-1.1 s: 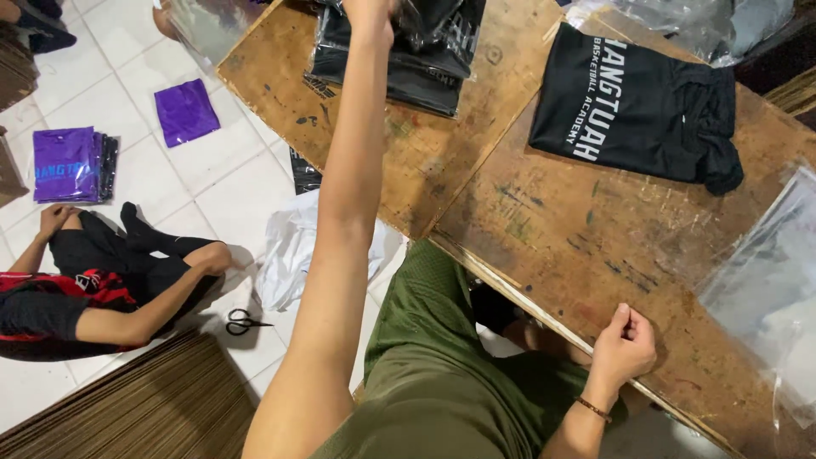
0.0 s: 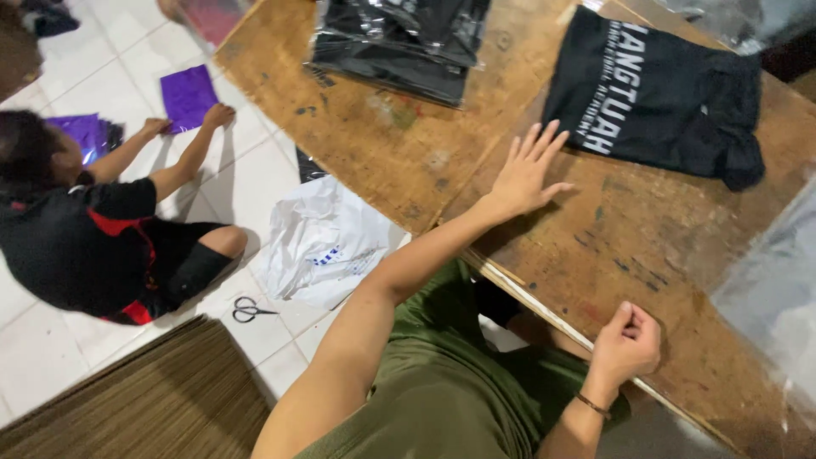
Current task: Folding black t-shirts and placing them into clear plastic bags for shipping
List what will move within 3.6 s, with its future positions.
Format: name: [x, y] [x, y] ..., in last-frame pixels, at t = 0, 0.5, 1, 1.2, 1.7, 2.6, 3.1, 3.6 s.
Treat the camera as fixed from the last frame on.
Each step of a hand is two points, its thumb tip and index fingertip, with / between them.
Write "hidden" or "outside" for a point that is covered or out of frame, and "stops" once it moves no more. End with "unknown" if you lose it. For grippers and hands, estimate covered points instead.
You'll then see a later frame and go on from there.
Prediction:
black printed t-shirt: [653, 102] [653, 102] [641, 106] [615, 139] [566, 212] [570, 232] [584, 229] [586, 236]
left hand: [571, 186]/[562, 133] [571, 144]/[539, 107] [554, 117]/[543, 127] [537, 181]/[530, 185] [572, 325]/[573, 344] [550, 164]/[552, 150] [552, 177]/[564, 167] [488, 281]/[505, 264]
right hand: [629, 306]/[630, 309] [623, 308]/[626, 310] [624, 306]/[627, 308] [621, 307]/[624, 309] [570, 296]/[573, 294] [644, 220]/[657, 214] [658, 239]/[671, 233] [587, 343]/[588, 329]

